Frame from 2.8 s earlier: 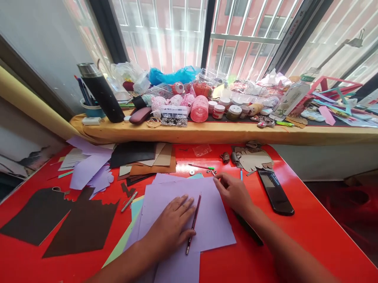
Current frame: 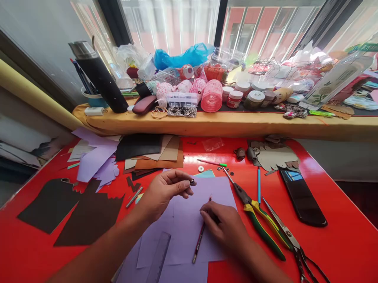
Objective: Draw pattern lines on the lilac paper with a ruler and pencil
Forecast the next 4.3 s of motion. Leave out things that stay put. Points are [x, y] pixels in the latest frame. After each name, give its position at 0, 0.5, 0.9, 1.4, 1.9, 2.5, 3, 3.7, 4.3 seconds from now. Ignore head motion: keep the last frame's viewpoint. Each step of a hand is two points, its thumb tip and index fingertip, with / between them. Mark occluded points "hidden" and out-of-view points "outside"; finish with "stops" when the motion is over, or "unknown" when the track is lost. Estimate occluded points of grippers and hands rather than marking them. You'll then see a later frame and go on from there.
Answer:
dark round metal snap button: [193, 182] [196, 206] [197, 213] [198, 215] [200, 217] [199, 218] hidden hidden hidden
small metal eyelet ring: hidden hidden [197, 221] [189, 237] [189, 237] [189, 237] [189, 237] [189, 237] hidden
left hand: [194, 182]/[191, 181] [199, 210]/[195, 208] [201, 217]/[197, 209] [200, 218]/[200, 210] [202, 220]/[202, 213] [201, 219]/[200, 215] [169, 109]/[166, 107] [180, 143]/[180, 142] [188, 236]/[189, 238]

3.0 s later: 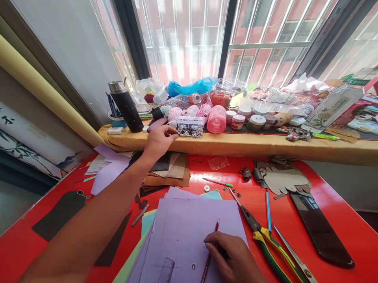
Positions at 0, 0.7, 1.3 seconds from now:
left hand: [179, 131]/[176, 128] [188, 161]/[187, 160] [193, 264]/[194, 266]

